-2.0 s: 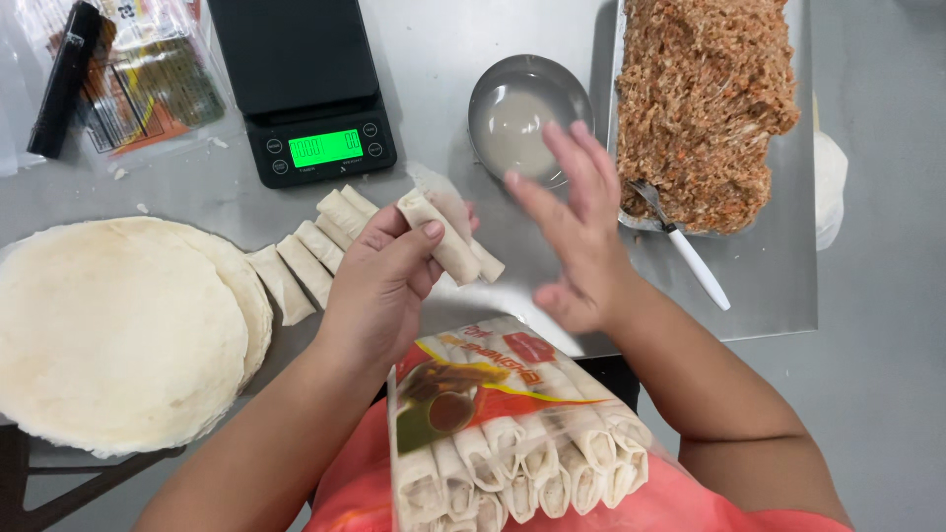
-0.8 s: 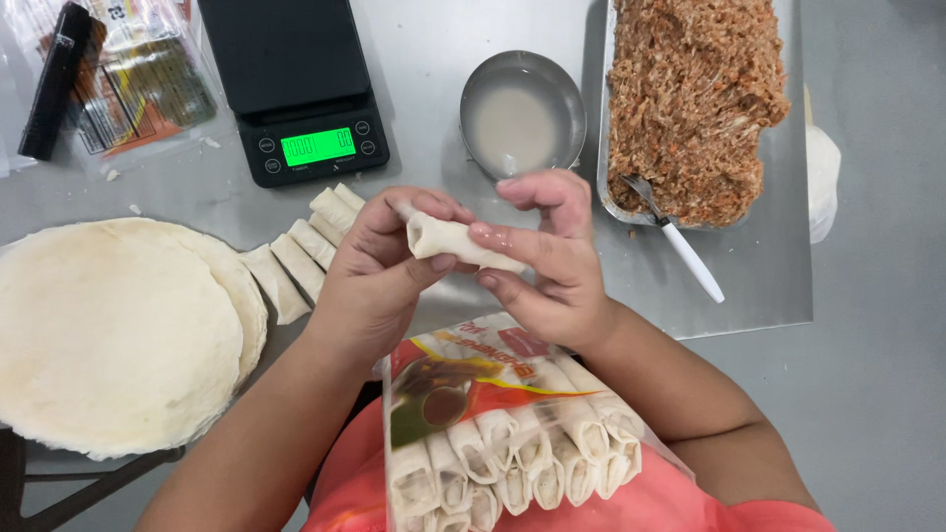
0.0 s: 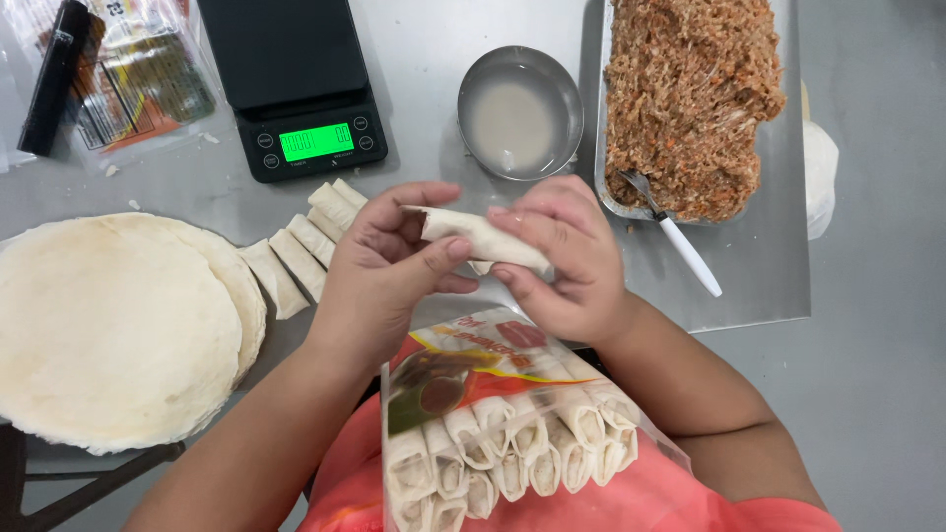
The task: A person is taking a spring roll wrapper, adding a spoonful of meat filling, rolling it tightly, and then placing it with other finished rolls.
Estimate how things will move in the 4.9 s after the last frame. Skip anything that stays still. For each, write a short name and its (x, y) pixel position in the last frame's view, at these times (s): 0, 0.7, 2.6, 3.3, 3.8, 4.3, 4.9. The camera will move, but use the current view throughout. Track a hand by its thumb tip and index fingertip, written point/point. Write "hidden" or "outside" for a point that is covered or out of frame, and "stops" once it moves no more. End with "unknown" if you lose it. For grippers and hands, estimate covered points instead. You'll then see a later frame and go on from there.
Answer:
printed plastic bag of spring rolls: (503, 418) (503, 418) (506, 412) (486, 397) (489, 395) (512, 402) (517, 412)
spring roll: (485, 241) (677, 486) (612, 449) (500, 413) (455, 433) (832, 434) (459, 210)
spring roll: (333, 205) (333, 205) (333, 205) (333, 205) (333, 205) (333, 205) (359, 234)
left hand: (469, 256)/(454, 204) (476, 436)/(472, 421) outside/(478, 520) (510, 505)/(486, 410) (496, 527)/(485, 441) (488, 470)/(492, 465) (344, 261)/(368, 230)
right hand: (504, 275)/(497, 225) (764, 508)/(722, 465) (608, 455)/(584, 466) (537, 425)/(543, 409) (585, 420)/(579, 441) (912, 294)/(898, 292) (533, 238)/(515, 218)

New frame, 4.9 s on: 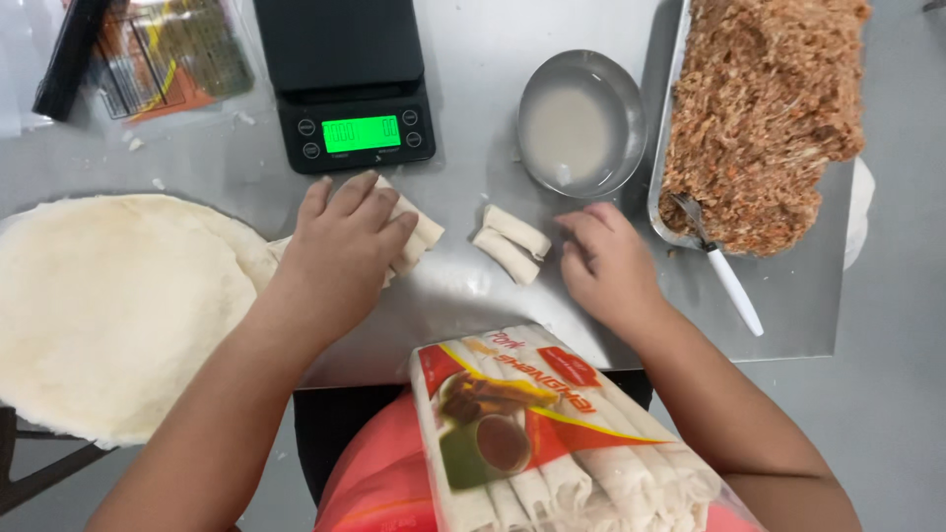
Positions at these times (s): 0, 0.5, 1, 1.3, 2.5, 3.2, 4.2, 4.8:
spring roll: (405, 241) (465, 237) (490, 234) (499, 280) (407, 206) stops
spring roll: (415, 216) (415, 216) hidden hidden (526, 257) outside (609, 522) outside
left hand: (378, 260)/(407, 230) (455, 267)/(458, 227) (452, 250)/(462, 232) (492, 306)/(477, 260) (501, 278)/(509, 246) outside/(545, 522) outside outside/(533, 480)
right hand: (575, 254)/(558, 229) (496, 273)/(480, 228) (527, 254)/(528, 230) (522, 342)/(526, 254) (534, 281)/(529, 253) outside/(738, 525) outside/(619, 522) (612, 508)/(624, 511)

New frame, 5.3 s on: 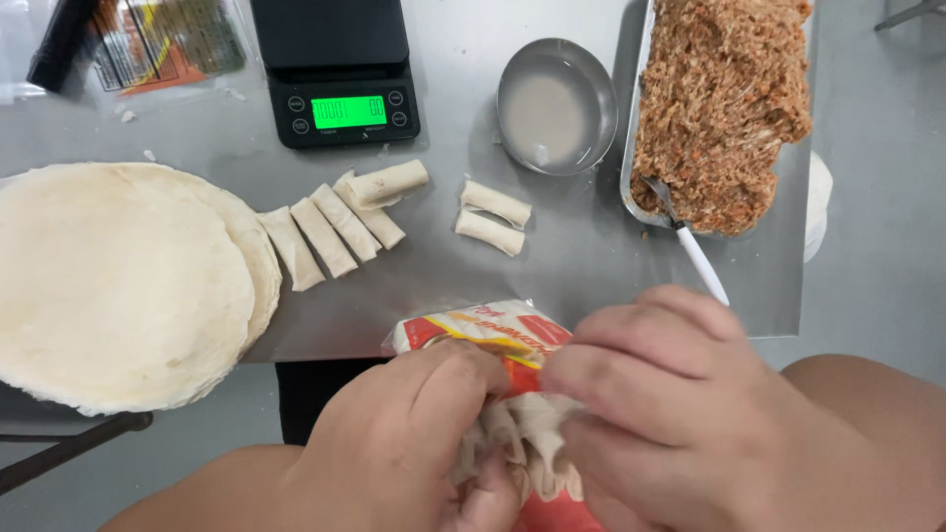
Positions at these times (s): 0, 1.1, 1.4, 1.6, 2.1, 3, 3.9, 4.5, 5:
printed plastic bag of spring rolls: (514, 384) (537, 391) (513, 402) (502, 398) (488, 174) outside outside outside outside
spring roll: (495, 204) (495, 204) (495, 204) (495, 204) (495, 204) (495, 204) (443, 221) (464, 226) (464, 226)
spring roll: (489, 232) (489, 232) (489, 232) (489, 232) (489, 232) (489, 232) (449, 242) (462, 253) (462, 253)
left hand: (482, 462)/(500, 394) (547, 451)/(506, 464) outside/(483, 376) (483, 422)/(472, 343) (249, 191)/(262, 198) outside (312, 237)/(320, 218) outside unknown
right hand: (579, 446)/(601, 448) (592, 449)/(614, 426) (566, 510)/(567, 421) (552, 488)/(629, 446) (710, 74)/(717, 104) outside (458, 265)/(444, 209) outside outside

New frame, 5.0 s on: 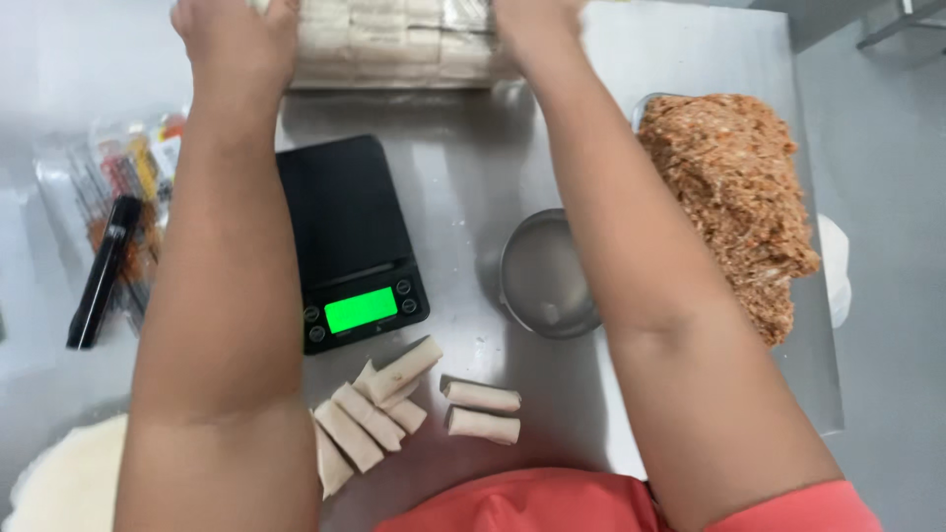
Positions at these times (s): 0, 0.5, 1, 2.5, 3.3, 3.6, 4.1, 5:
printed plastic bag of spring rolls: (392, 33) (385, 138) stops
spring roll: (483, 396) (457, 401) (373, 182) (319, 212) stops
spring roll: (483, 426) (462, 428) (361, 205) (294, 221) stops
spring roll: (405, 369) (423, 360) (282, 208) (269, 212) stops
spring roll: (396, 403) (396, 403) (396, 403) (385, 383) (346, 205) stops
spring roll: (370, 417) (370, 417) (370, 417) (370, 417) (362, 409) (366, 390) (379, 192) (374, 192)
spring roll: (328, 461) (328, 461) (328, 461) (328, 461) (328, 461) (328, 461) (328, 461) (336, 490)
right hand: outside/(516, 1) (482, 463)/(465, 395) (366, 243)/(384, 200) (412, 392)/(406, 378) (370, 445)/(389, 419) (389, 424)/(392, 394) (404, 217)/(408, 202) outside/(298, 466)

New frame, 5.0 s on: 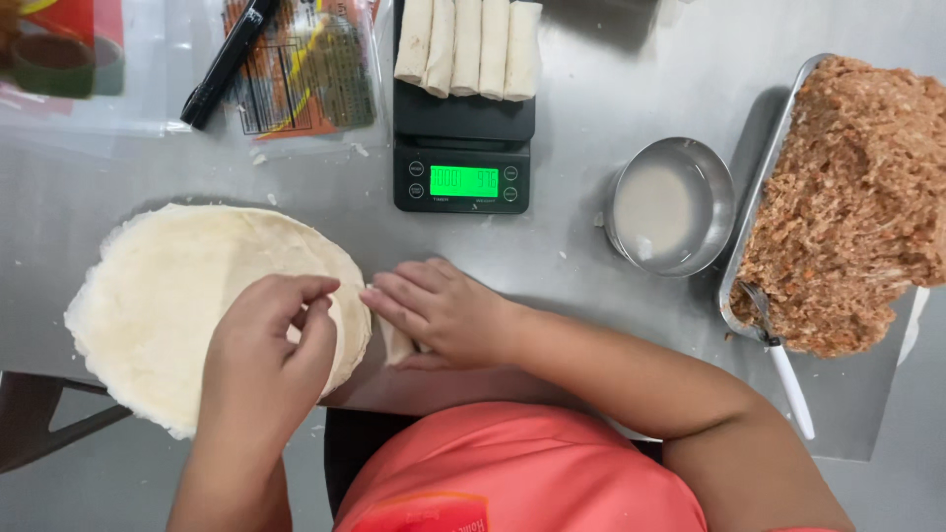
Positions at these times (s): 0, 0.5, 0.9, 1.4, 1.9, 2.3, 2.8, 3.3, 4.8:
spring roll: (416, 300) (416, 300) (416, 300) (416, 300) (517, 315) (509, 311) (507, 313) (466, 39) hidden
spring roll: (396, 337) (464, 319) (477, 328) (465, 288) (471, 273) (458, 289) (425, 185) (422, 10) hidden
left hand: (319, 315)/(341, 298) (490, 353)/(445, 303) (465, 361)/(466, 349) (485, 347)/(453, 282) (466, 302)/(452, 296) (457, 318)/(441, 288) (429, 223)/(398, 217) (438, 21)/(391, 52) (400, 514)/(410, 511)
right hand: (394, 377)/(368, 301) (508, 397)/(521, 321) (573, 380)/(596, 332) (574, 370)/(582, 333) (499, 362)/(515, 286) (500, 366)/(530, 276) (506, 355)/(498, 275) (460, 97)/outside (595, 410)/(620, 331)

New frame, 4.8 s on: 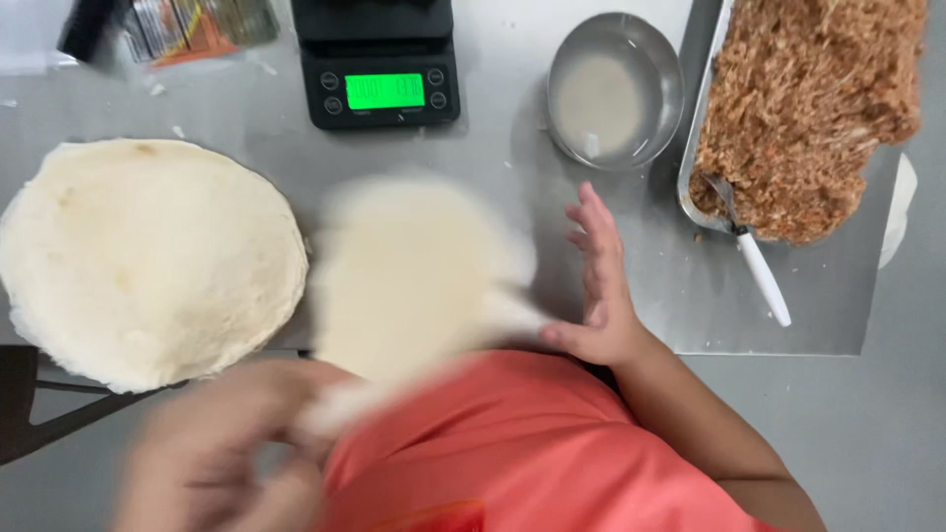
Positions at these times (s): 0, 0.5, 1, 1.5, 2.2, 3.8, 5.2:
single round spring roll wrapper: (414, 288) (511, 230) (500, 227) (498, 230) (496, 239) (514, 247) (492, 222)
thin bunch of round wrappers: (411, 288) (518, 235) (502, 230) (497, 231) (488, 254) (194, 241) (243, 258)
white-handled fork: (749, 248) (749, 248) (749, 248) (749, 248) (749, 248) (749, 248) (801, 231)
left hand: (331, 420)/(343, 417) (430, 283)/(432, 267) (443, 318)/(443, 311) (436, 327)/(423, 304) (431, 314)/(445, 354) (180, 187)/(117, 175) (553, 282)/(541, 197)
right hand: (551, 313)/(570, 228) (551, 303)/(569, 260) (456, 338)/(465, 303) (473, 324)/(484, 322) (498, 288)/(503, 292) (512, 293)/(501, 239) (809, 252)/(813, 246)

